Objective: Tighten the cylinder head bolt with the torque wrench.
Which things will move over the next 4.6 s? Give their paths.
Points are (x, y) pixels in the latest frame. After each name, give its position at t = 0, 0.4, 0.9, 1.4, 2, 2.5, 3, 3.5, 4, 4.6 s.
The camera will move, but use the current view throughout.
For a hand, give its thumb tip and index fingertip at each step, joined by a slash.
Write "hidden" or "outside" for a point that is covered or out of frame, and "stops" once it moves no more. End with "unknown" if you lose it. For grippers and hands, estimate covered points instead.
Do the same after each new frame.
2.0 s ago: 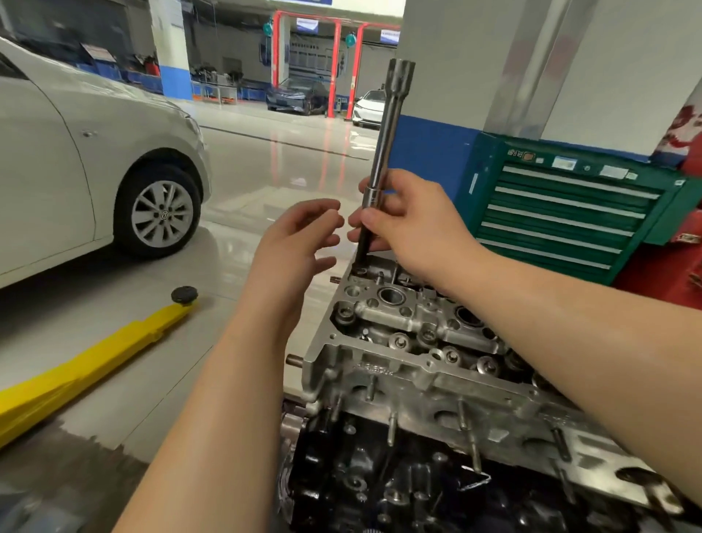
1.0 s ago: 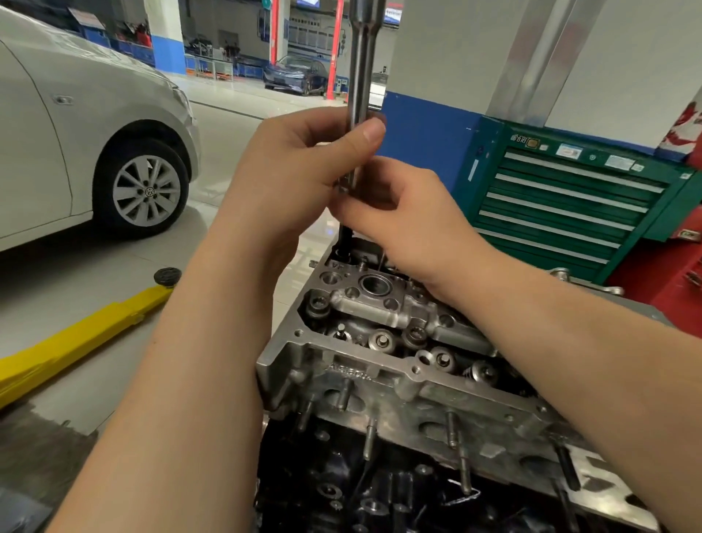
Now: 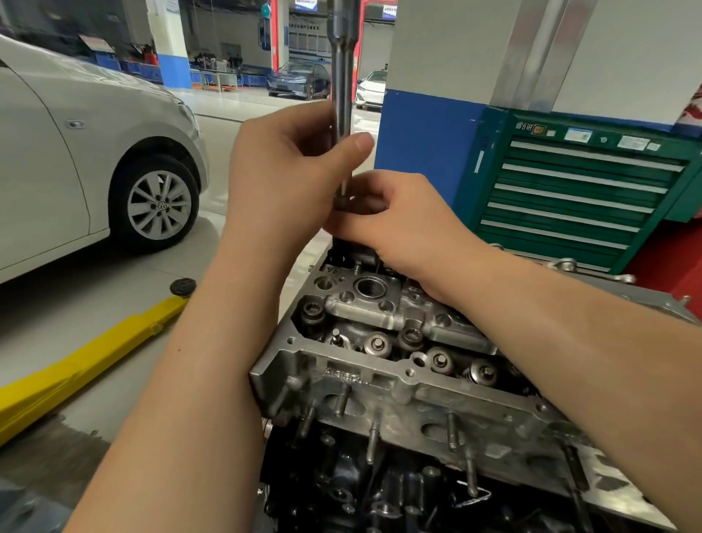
steel socket extension with black bit: (342, 123) (349, 127) (345, 117) (356, 115) (356, 124) (342, 123) (356, 134) (345, 127) (354, 125) (346, 140)
left hand: (360, 145)/(354, 133) (366, 147)/(351, 123) (353, 134)/(332, 83) (356, 128)/(348, 74) (364, 138)/(346, 100) (361, 138)/(365, 113) (346, 131)/(348, 106) (361, 131)/(349, 104) (352, 136)/(341, 81) (354, 123)/(351, 91)
right hand: (320, 222)/(329, 206) (316, 223)/(330, 201) (331, 216)/(332, 199) (336, 210)/(334, 195) (317, 205)/(339, 185) (325, 209)/(322, 190) (339, 206)/(334, 188) (325, 209)/(341, 190) (320, 204)/(329, 195) (328, 210)/(341, 198)

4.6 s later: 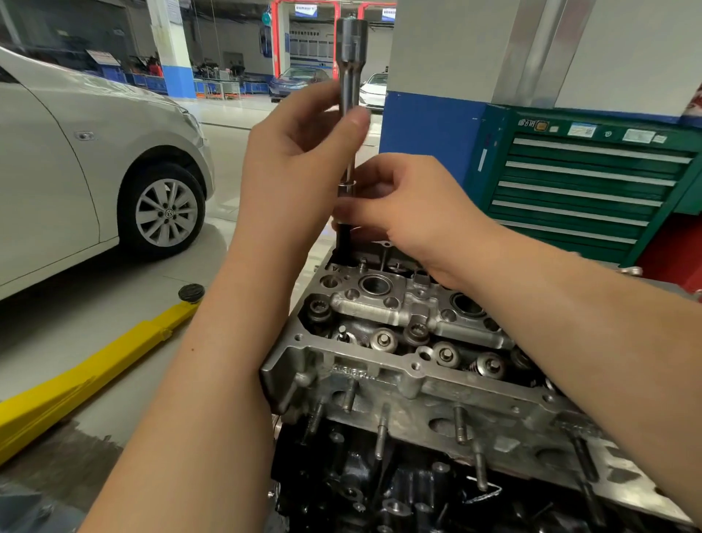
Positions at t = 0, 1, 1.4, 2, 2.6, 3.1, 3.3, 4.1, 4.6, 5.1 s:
steel socket extension with black bit: (348, 141) (350, 139) (351, 143) (352, 143) (345, 148) (352, 138) (356, 140) (358, 126) (486, 136) (458, 141)
left hand: (355, 123)/(351, 93) (358, 140)/(348, 113) (358, 134)/(335, 94) (370, 134)/(360, 97) (352, 141)/(343, 106) (350, 132)/(362, 107) (352, 130)/(378, 162) (398, 119)/(363, 160) (497, 201)/(497, 176) (377, 257)/(402, 243)
right hand: (331, 210)/(344, 198) (326, 209)/(326, 194) (328, 210)/(325, 193) (329, 213)/(342, 201) (328, 206)/(332, 198) (369, 24)/(364, 33) (365, 38)/(334, 51) (354, 13)/(339, 22) (486, 64)/(481, 67) (458, 82)/(454, 81)

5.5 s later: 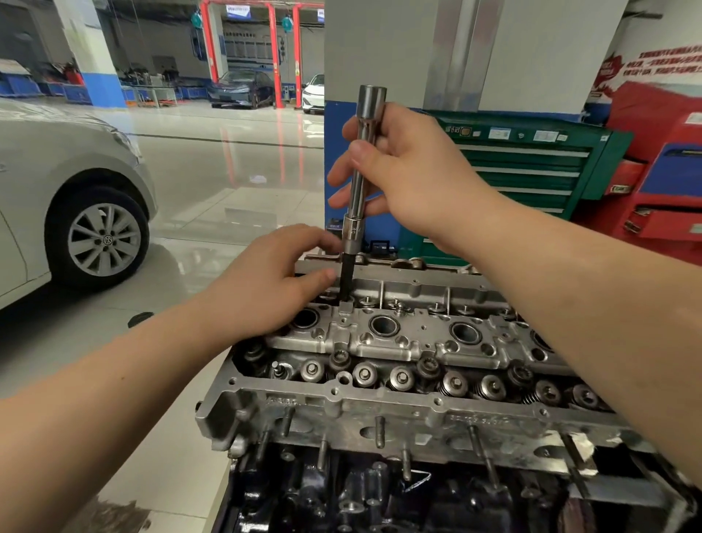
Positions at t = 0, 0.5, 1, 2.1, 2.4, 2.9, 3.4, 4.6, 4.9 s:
ratchet torque wrench with red-black handle: hidden hidden hidden hidden outside outside (690, 278) (567, 91) (550, 66)
left hand: (332, 268)/(341, 248) (352, 256)/(363, 227) (356, 261)/(358, 238) (371, 202)/(349, 167) (363, 193)/(373, 192) (353, 203)/(367, 214) (364, 206)/(375, 220) (359, 208)/(370, 224) (359, 208)/(371, 224)
right hand: (355, 146)/(346, 142) (349, 153)/(357, 143) (349, 157)/(349, 148) outside outside (685, 375)/outside (543, 117)/(528, 225) (373, 75)/(413, 111) (377, 47)/(390, 87)

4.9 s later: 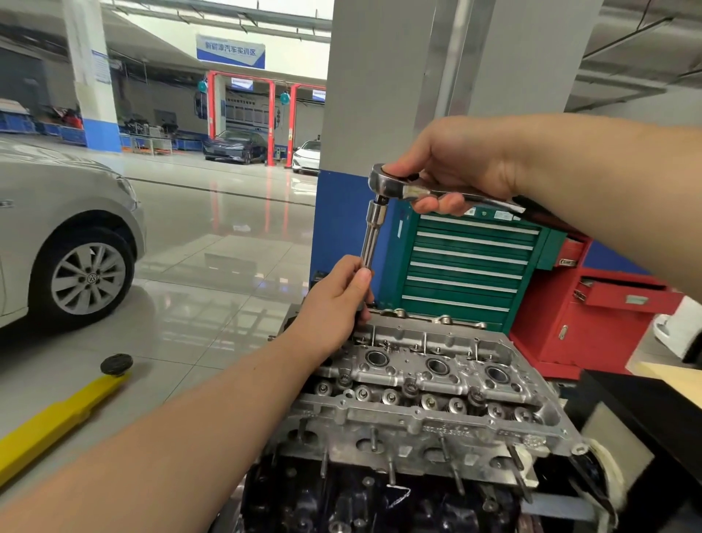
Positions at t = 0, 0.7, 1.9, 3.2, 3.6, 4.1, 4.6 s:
steel socket extension with black bit: (366, 255) (360, 251) (365, 250) (361, 252) (353, 251) stops
ratchet torque wrench with red-black handle: (483, 200) (442, 200) (456, 197) (453, 200) (482, 193) (478, 199) (482, 203)
left hand: (365, 269)/(371, 281) (385, 252)/(377, 257) (383, 242)/(369, 270) (386, 247)/(361, 274) (381, 249)/(359, 278) (377, 253)/(358, 273) (374, 253)/(360, 278)
right hand: (385, 177)/(391, 199) (351, 174)/(384, 198) (357, 182)/(384, 193) (359, 191)/(344, 193) (332, 184)/(359, 185) (338, 180)/(383, 195) (338, 176)/(381, 195)

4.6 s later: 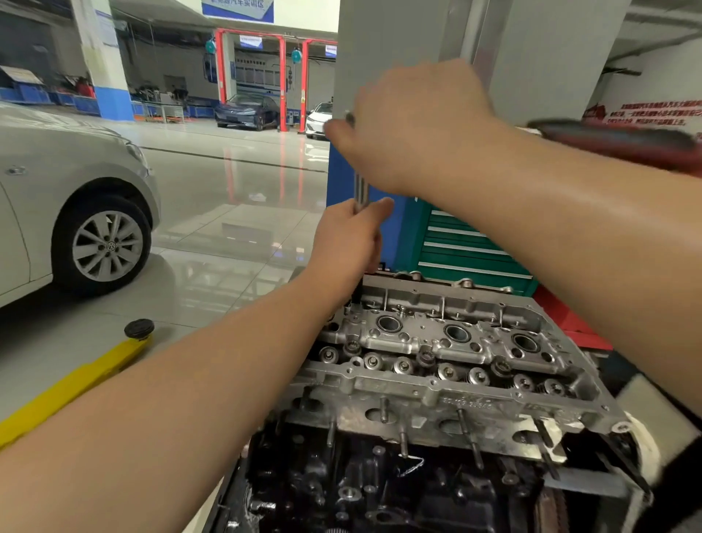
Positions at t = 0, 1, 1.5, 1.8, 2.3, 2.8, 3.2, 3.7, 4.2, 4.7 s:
ratchet torque wrench with red-black handle: (522, 133) (520, 138) (499, 122) (475, 125) (426, 122) (494, 135) (406, 128) (377, 129) (479, 125) (386, 127)
left hand: (386, 206)/(371, 234) (395, 210)/(369, 228) (387, 201)/(363, 227) (401, 202)/(372, 230) (397, 214)/(373, 235) (397, 206)/(368, 234) (398, 211)/(371, 234) (390, 210)/(367, 235) stops
right hand: (342, 106)/(395, 130) (344, 106)/(404, 133) (328, 106)/(385, 129) (355, 110)/(391, 140) (346, 121)/(367, 142) (356, 122)/(398, 143) (350, 124)/(355, 141) (343, 119)/(344, 145) (356, 96)/(385, 129) (339, 128)/(348, 149)

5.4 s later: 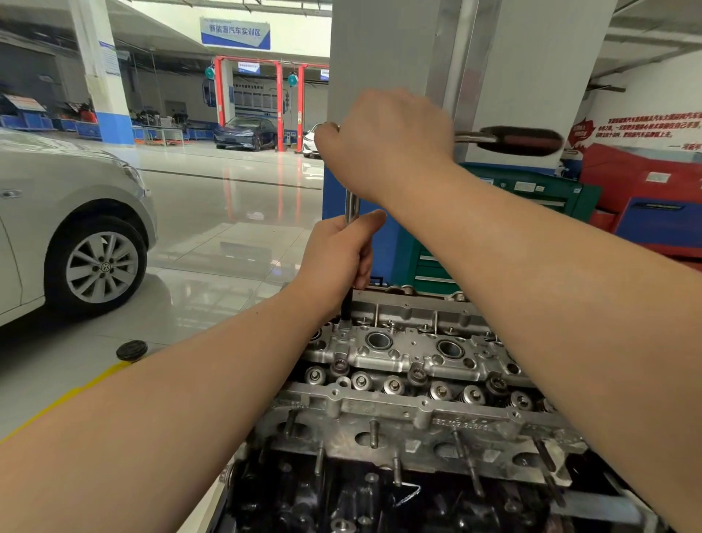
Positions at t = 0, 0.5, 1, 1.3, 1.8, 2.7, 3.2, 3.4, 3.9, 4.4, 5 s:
ratchet torque wrench with red-black handle: (461, 136) (407, 132) (382, 134) (472, 139) (461, 135) (399, 136) (442, 137) (408, 136) (374, 135) (450, 140) (455, 141)
left hand: (379, 221)/(356, 252) (379, 216)/(357, 254) (389, 212)/(358, 248) (378, 202)/(357, 253) (380, 201)/(359, 249) (380, 218)/(351, 242) (376, 215)/(351, 247) (386, 220)/(358, 248) (369, 196)/(349, 235) (370, 191)/(359, 221) (371, 188)/(351, 232)
right hand: (338, 115)/(368, 142) (326, 128)/(353, 157) (336, 132)/(348, 157) (337, 115)/(375, 143) (342, 117)/(370, 145) (323, 126)/(343, 163) (320, 128)/(351, 158) (346, 124)/(366, 162) (323, 132)/(332, 156) (320, 133)/(352, 159) (321, 130)/(354, 156)

